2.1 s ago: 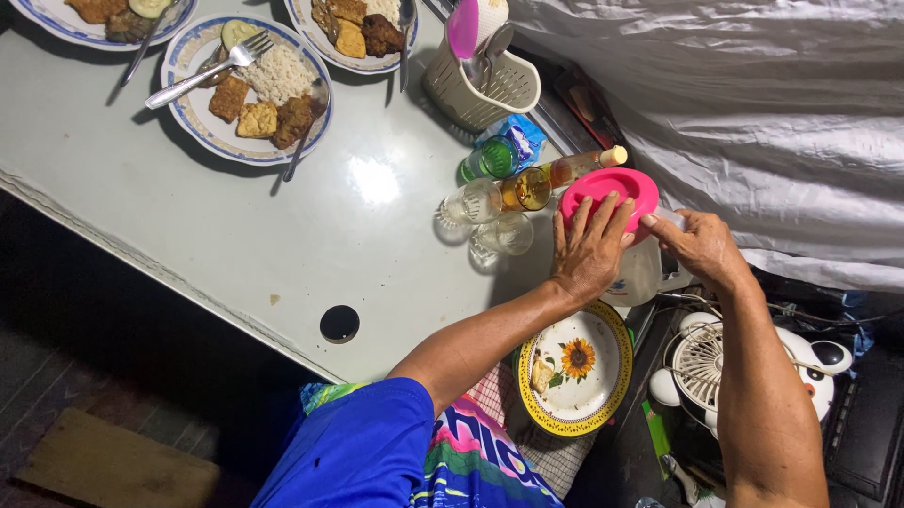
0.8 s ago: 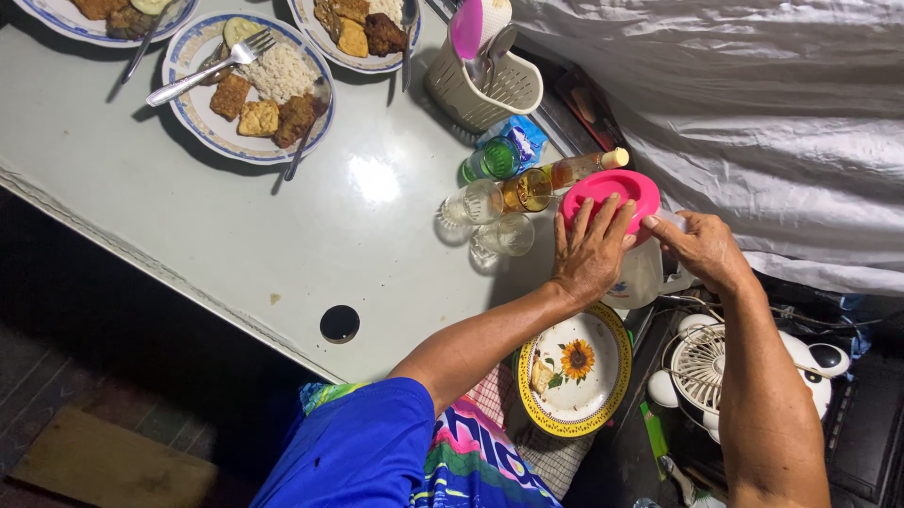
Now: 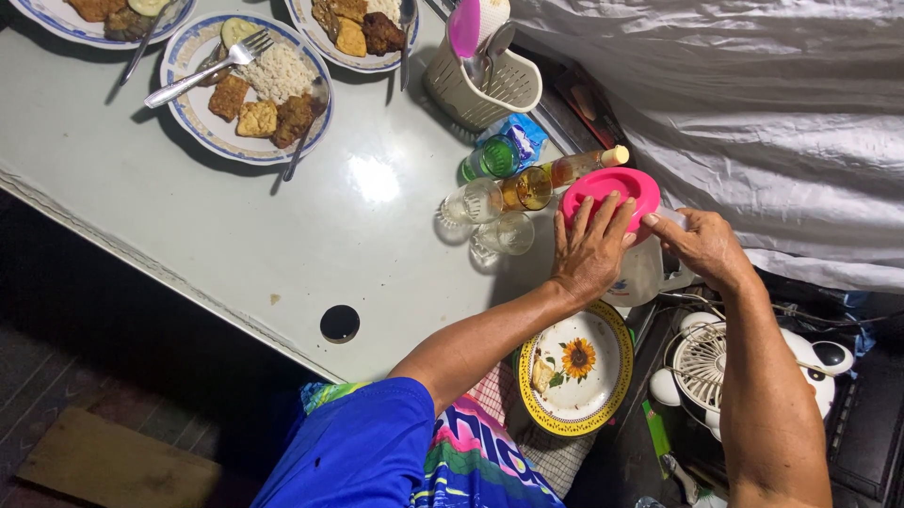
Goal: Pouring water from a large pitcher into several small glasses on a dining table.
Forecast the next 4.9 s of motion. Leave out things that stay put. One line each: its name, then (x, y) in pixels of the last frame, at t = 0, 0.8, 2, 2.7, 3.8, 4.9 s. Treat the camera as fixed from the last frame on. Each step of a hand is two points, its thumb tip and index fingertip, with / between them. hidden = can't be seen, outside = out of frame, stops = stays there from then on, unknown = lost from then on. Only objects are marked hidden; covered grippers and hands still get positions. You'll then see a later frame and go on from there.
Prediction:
left hand: (631, 238)/(629, 202) (630, 239)/(627, 204) (625, 241)/(622, 204) (614, 245)/(613, 209) (605, 248)/(604, 211) (606, 248)/(604, 211)
right hand: (652, 222)/(667, 245) (648, 222)/(666, 246) (642, 222)/(660, 250) (631, 228)/(646, 251) (625, 231)/(649, 260) (623, 230)/(642, 254)

